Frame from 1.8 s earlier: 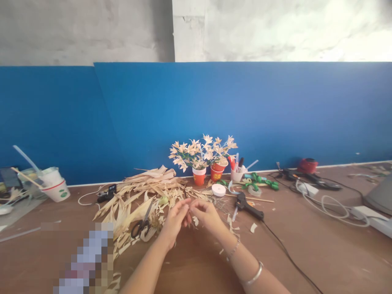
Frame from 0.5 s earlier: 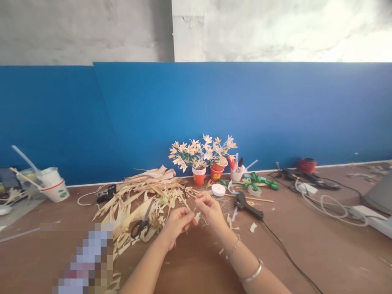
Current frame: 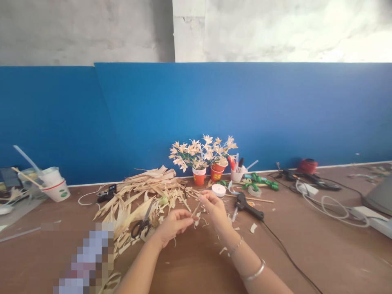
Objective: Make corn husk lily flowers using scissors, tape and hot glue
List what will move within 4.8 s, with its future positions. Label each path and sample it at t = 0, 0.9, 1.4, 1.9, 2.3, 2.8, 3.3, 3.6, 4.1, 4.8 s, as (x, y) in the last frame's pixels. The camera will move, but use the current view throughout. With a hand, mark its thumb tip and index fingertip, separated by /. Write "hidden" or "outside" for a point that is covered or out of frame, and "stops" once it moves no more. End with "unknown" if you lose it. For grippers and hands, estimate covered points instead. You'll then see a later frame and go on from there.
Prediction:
black hot glue gun: (247, 207) (247, 207) (247, 207) (247, 207) (247, 207) (247, 207) (243, 202) (251, 188) (204, 215) (203, 216)
thin corn husk flower stem: (195, 211) (189, 212) (190, 212) (190, 211) (188, 209) (190, 210) (189, 207) (188, 206) (187, 206) (188, 210)
left hand: (194, 217)/(195, 218) (194, 214)/(193, 217) (195, 213)/(195, 216) (197, 213)/(196, 215) (197, 214)/(193, 219) (191, 212)/(190, 215) (190, 207)/(189, 211) (188, 206)/(186, 210) (185, 207)/(185, 213) (186, 210)/(187, 215)
right hand: (200, 196)/(202, 204) (191, 209)/(192, 215) (191, 208)/(190, 213) (190, 209)/(193, 214) (191, 206)/(198, 212) (202, 198)/(203, 199) (251, 209)/(249, 202) (245, 193)/(246, 193) (201, 218)/(203, 221) (201, 221)/(201, 224)

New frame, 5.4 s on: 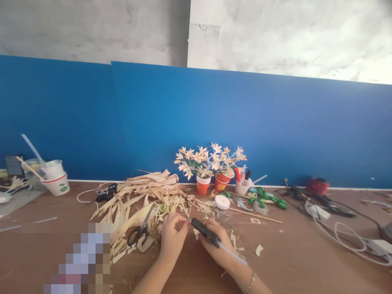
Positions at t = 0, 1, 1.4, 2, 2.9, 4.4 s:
black hot glue gun: (206, 233) (225, 222) (245, 219) (250, 225) stops
thin corn husk flower stem: (189, 220) (182, 214) (183, 214) (186, 215) (187, 218) (189, 218)
corn husk petal piece: (196, 234) (196, 234) (196, 234) (197, 233) (191, 219) (195, 219)
left hand: (186, 220)/(187, 226) (181, 216)/(180, 219) (182, 216)/(181, 220) (182, 217)/(183, 221) (186, 220)/(186, 224) (186, 222)/(188, 225)
right hand: (201, 235)/(201, 238) (233, 233)/(226, 222) (255, 233)/(247, 218) (205, 234)/(200, 235) (195, 216)/(194, 218) (195, 217)/(194, 219)

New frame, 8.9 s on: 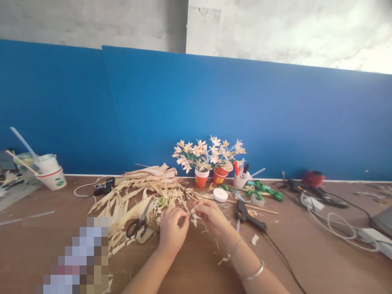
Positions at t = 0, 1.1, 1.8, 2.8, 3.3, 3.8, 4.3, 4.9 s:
black hot glue gun: (247, 216) (247, 216) (241, 210) (244, 202) (206, 216) (202, 220) stops
corn husk petal piece: (193, 212) (195, 213) (192, 206) (187, 204) (188, 208) stops
left hand: (185, 216)/(188, 220) (190, 217)/(193, 220) (188, 213)/(189, 217) (186, 208)/(186, 211) stops
right hand: (194, 207)/(198, 210) (195, 206)/(197, 208) (233, 203)/(231, 199) (244, 204)/(243, 204) (207, 220)/(206, 219) (204, 223)/(203, 222) stops

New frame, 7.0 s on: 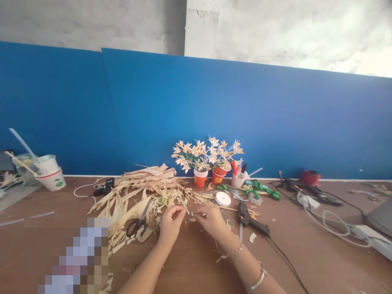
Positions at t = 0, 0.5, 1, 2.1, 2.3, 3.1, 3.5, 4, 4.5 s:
corn husk petal piece: (200, 215) (201, 212) (201, 212) (198, 204) (196, 207) (194, 212) stops
left hand: (184, 210)/(185, 212) (187, 213)/(188, 217) (187, 215)/(190, 217) (186, 215)/(189, 217) (187, 216)/(189, 219) (187, 216)/(190, 213) (187, 216)/(190, 213) (187, 217)/(190, 215) (188, 218)/(191, 216)
right hand: (196, 214)/(194, 217) (197, 209)/(195, 211) (198, 210)/(195, 211) (200, 204)/(197, 200) (199, 204)/(197, 204) (198, 207)/(198, 212) stops

